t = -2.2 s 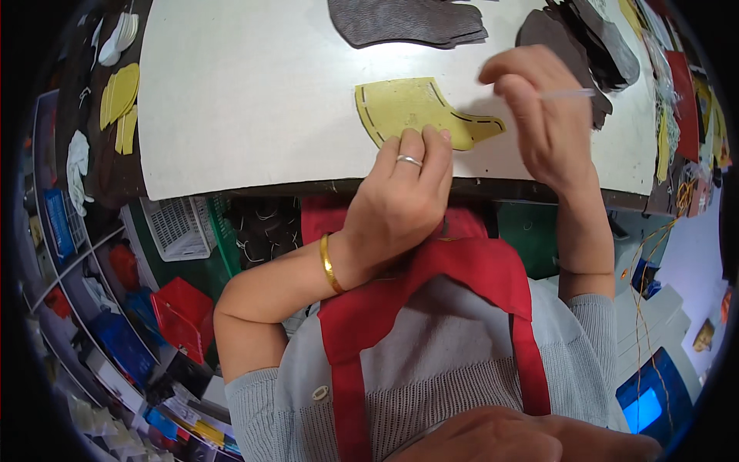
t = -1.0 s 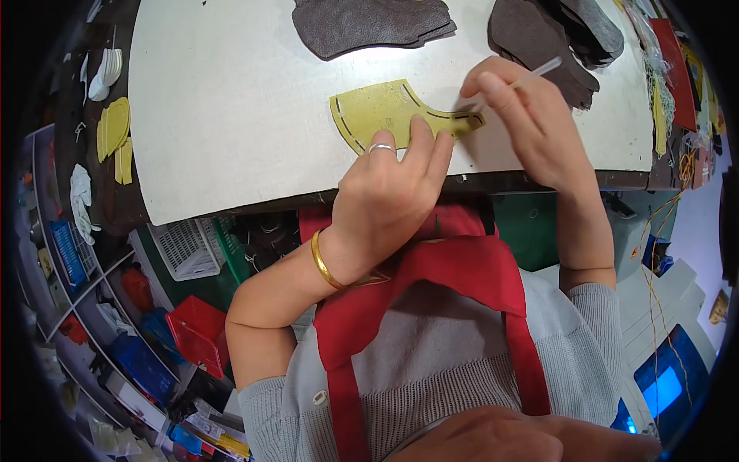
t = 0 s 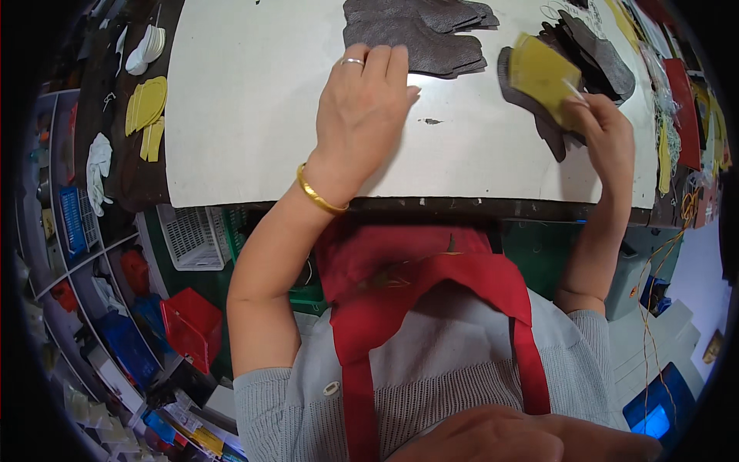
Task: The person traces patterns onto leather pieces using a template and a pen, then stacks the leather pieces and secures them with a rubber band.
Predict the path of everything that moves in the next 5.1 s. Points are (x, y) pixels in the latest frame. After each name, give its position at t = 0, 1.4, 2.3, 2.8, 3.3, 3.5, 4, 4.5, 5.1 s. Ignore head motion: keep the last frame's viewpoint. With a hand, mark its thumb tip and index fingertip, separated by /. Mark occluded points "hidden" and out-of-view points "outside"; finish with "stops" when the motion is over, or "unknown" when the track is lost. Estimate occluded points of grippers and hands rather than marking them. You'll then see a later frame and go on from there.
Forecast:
yellow pattern template: (546, 76) (419, 139) (419, 139) (416, 139) (521, 86) (551, 71) (410, 132) (412, 133) (374, 122)
thin white marking pen: (574, 92) (533, 108) (484, 97) (553, 129) (572, 112) (605, 120) (471, 138) (502, 134) (387, 129)
dark brown leather piece: (522, 95) (542, 79) (542, 79) (542, 79) hidden hidden hidden hidden hidden
dark brown leather piece: (413, 46) hidden hidden hidden (517, 113) (539, 86) stops
dark brown leather piece: hidden (422, 58) (422, 58) (422, 58) (419, 53) (419, 110) (428, 164) hidden hidden
left hand: (402, 93)/(407, 72) (420, 191)/(440, 160) (460, 190)/(454, 168) (445, 183)/(459, 159) (436, 126)/(444, 104) (404, 150)/(406, 131) (393, 179)/(401, 157) (399, 177)/(430, 145) (444, 199)/(443, 168)
right hand: (566, 106)/(562, 104) (509, 115)/(515, 110) (450, 99)/(454, 98) (508, 132)/(512, 133) (552, 126)/(547, 121) (581, 107)/(578, 103) (457, 137)/(456, 130) (486, 140)/(493, 123) (375, 150)/(384, 140)

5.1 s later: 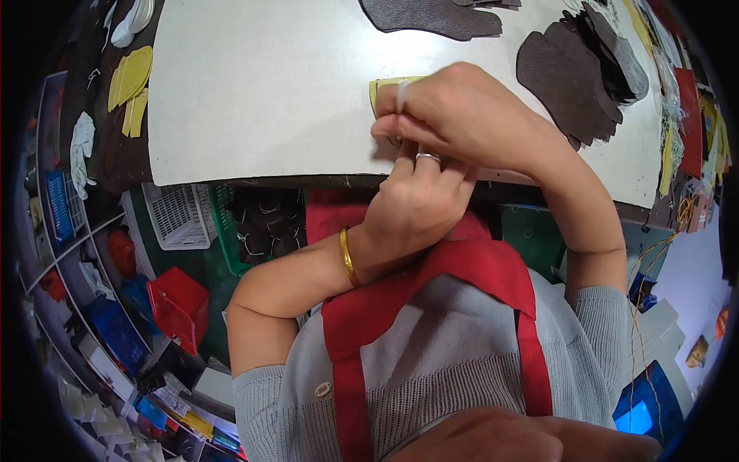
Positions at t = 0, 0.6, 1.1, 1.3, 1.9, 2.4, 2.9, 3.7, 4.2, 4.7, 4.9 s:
yellow pattern template: (383, 92) (422, 107) (419, 108) (421, 109) (424, 108) (509, 79) (445, 99) (419, 111) (375, 104) (414, 111) (419, 111)
thin white marking pen: (401, 100) (496, 71) (493, 92) (556, 123) (564, 132) (566, 115) (522, 110) (509, 114) (414, 108) (523, 74) (516, 84)
dark brown leather piece: hidden hidden hidden hidden hidden (537, 137) (564, 69) stops
dark brown leather piece: hidden hidden hidden hidden (415, 9) (415, 9) (401, 119) hidden hidden hidden hidden
left hand: (455, 183)/(456, 149) (465, 166)/(468, 142) (455, 162)/(471, 140) (456, 159)/(474, 139) (455, 158)/(484, 134) (447, 101)/(454, 88) (406, 166)/(420, 150) (413, 164)/(443, 132) (455, 186)/(452, 150) (446, 157)/(460, 125) (453, 160)/(460, 134)
right hand: (387, 123)/(395, 112) (463, 71)/(465, 70) (462, 91)/(472, 88) (522, 114)/(533, 116) (520, 121)/(532, 121) (543, 119)/(545, 112) (501, 107)/(496, 99) (496, 121)/(503, 101) (394, 125)/(399, 118) (498, 62)/(483, 78) (481, 80)/(470, 86)

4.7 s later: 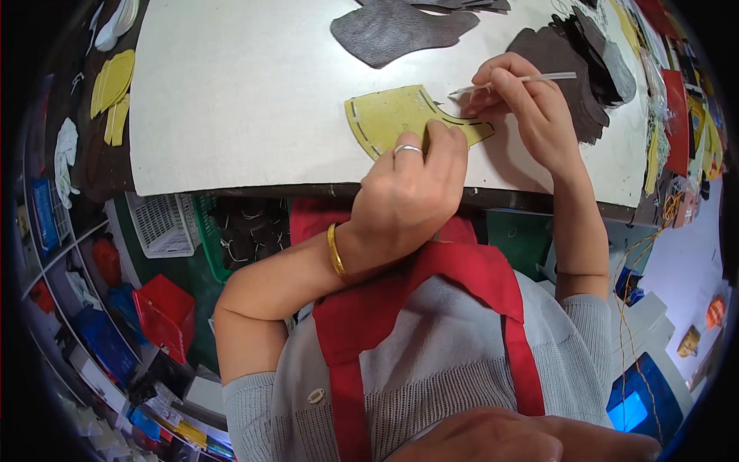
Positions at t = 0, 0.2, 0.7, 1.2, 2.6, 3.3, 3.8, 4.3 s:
yellow pattern template: (402, 117) (407, 117) (398, 117) (451, 95) (419, 116) (375, 99) (416, 117) (413, 117)
thin white marking pen: (514, 81) (507, 90) (537, 142) (518, 125) (542, 114) (405, 116) (500, 73) (540, 146)
dark brown leather piece: hidden hidden hidden (484, 143) (558, 78) stops
left hand: (434, 163)/(448, 131) (441, 166)/(449, 140) (434, 164)/(459, 139) (432, 133)/(448, 107) (415, 171)/(447, 140) (449, 189)/(451, 152) (458, 176)/(461, 147) (446, 172)/(473, 147)
right hand: (489, 68)/(473, 83) (472, 86)/(459, 92) (508, 128)/(516, 126) (506, 126)/(507, 114) (518, 116)/(522, 102) (385, 135)/(391, 120) (457, 70)/(451, 67) (509, 131)/(523, 134)

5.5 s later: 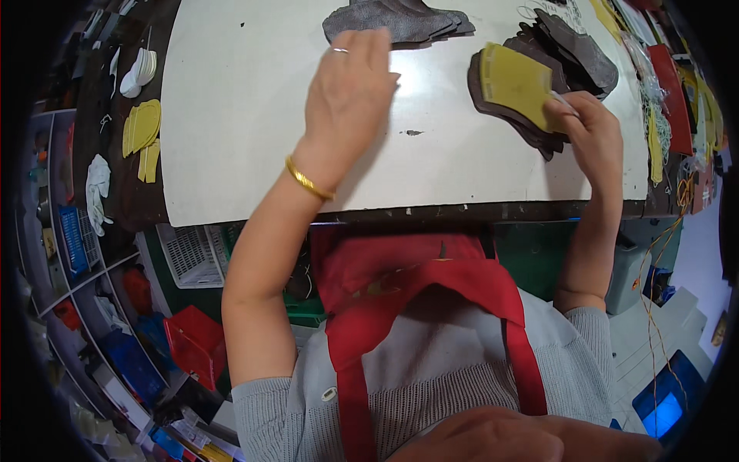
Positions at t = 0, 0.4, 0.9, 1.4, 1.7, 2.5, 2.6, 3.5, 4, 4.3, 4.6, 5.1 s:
yellow pattern template: (520, 84) (425, 127) (402, 144) (403, 147) (379, 144) (401, 145) (399, 147) (417, 131) (454, 111) (398, 142) stops
thin white marking pen: (563, 103) (505, 127) (463, 134) (494, 133) (435, 117) (497, 119) (470, 114) (459, 146) (530, 121) (455, 141) (452, 132) (502, 111)
dark brown leather piece: (497, 104) (521, 81) (521, 81) (521, 81) (521, 81) (521, 81) (521, 81) (521, 81) hidden hidden hidden hidden
dark brown leather piece: (381, 23) (384, 153) (425, 173) hidden hidden hidden hidden hidden (516, 81) stops
dark brown leather piece: hidden hidden hidden hidden hidden hidden hidden (388, 35) (402, 143) (408, 172) (417, 171) hidden
left hand: (394, 83)/(394, 69) (389, 187)/(396, 176) (387, 189)/(398, 162) (400, 198)/(425, 164) (434, 202)/(435, 169) (437, 186)/(450, 162) (439, 186)/(450, 165) (428, 171)/(444, 153) (388, 183)/(394, 162) (377, 186)/(383, 167) (381, 186)/(394, 159) (398, 188)/(423, 160)
right hand: (553, 102)/(552, 102) (478, 126)/(477, 121) (453, 139)/(456, 128) (482, 140)/(489, 125) (393, 146)/(398, 136) (472, 110)/(461, 115) (445, 111)/(439, 111) (471, 149)/(476, 136) (503, 119)/(499, 112) (436, 142)/(439, 135) (446, 136)/(449, 124) (475, 113)/(481, 101)

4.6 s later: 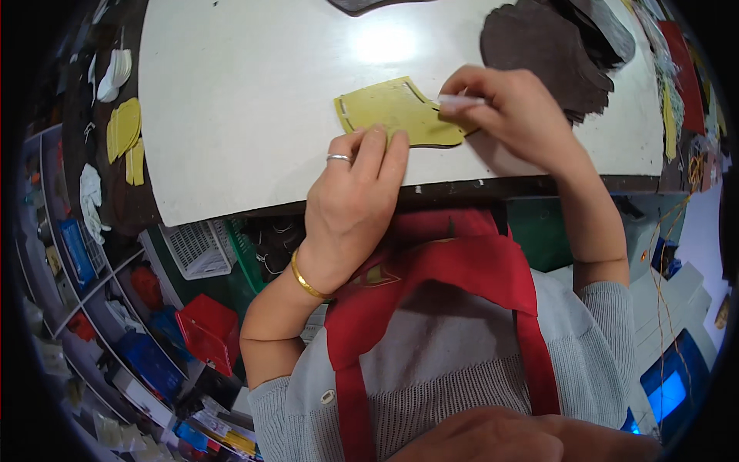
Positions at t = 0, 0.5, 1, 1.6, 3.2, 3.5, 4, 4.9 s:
thin white marking pen: (461, 100) (521, 79) (353, 80) (464, 77) (469, 105) (455, 111) (503, 84) (471, 51)
dark brown leather piece: (425, 147) hidden hidden hidden (543, 44) stops
left hand: (383, 165)/(397, 134) (403, 166)/(429, 133) (442, 174)/(438, 135) (443, 164)/(441, 136) (381, 159)/(386, 139) (382, 164)/(392, 135) (396, 168)/(424, 130) (444, 167)/(445, 137)
right hand: (454, 105)/(457, 91) (490, 80)/(496, 65) (343, 94)/(350, 83) (422, 82)/(437, 77) (454, 107)/(452, 98) (448, 111)/(447, 101) (487, 91)/(494, 75) (424, 61)/(421, 64)

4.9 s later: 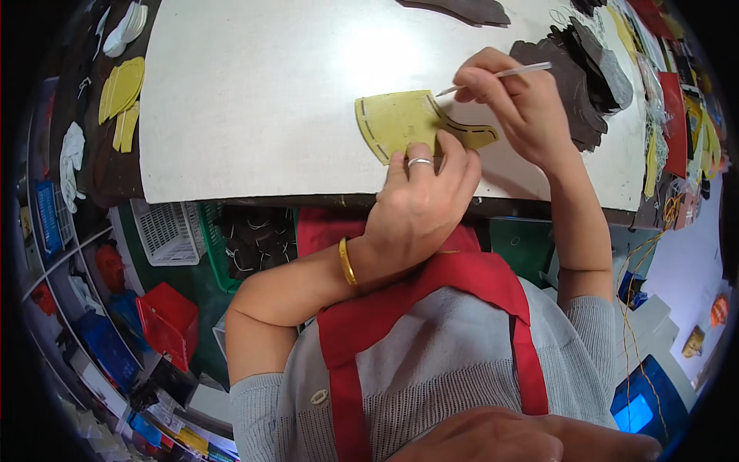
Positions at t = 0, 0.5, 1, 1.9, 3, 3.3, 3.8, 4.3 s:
yellow pattern template: (412, 121) (405, 119) (459, 93) (407, 119) (401, 121) (408, 118) stops
thin white marking pen: (497, 76) (535, 143) (502, 131) (469, 132) (386, 70) (479, 85) (545, 109) (540, 150)
dark brown leather piece: hidden hidden outside (433, 155) hidden hidden hidden hidden
left hand: (447, 179)/(452, 151) (442, 173)/(452, 150) (446, 122)/(462, 109) (388, 165)/(402, 142) (433, 182)/(447, 146) (439, 174)/(448, 145) (436, 168)/(459, 143) (437, 163)/(465, 138)
right hand: (455, 77)/(446, 79) (506, 130)/(519, 132) (502, 135)/(512, 123) (457, 127)/(455, 116) (373, 85)/(381, 74) (440, 85)/(451, 89) (501, 109)/(502, 111) (505, 136)/(510, 139)

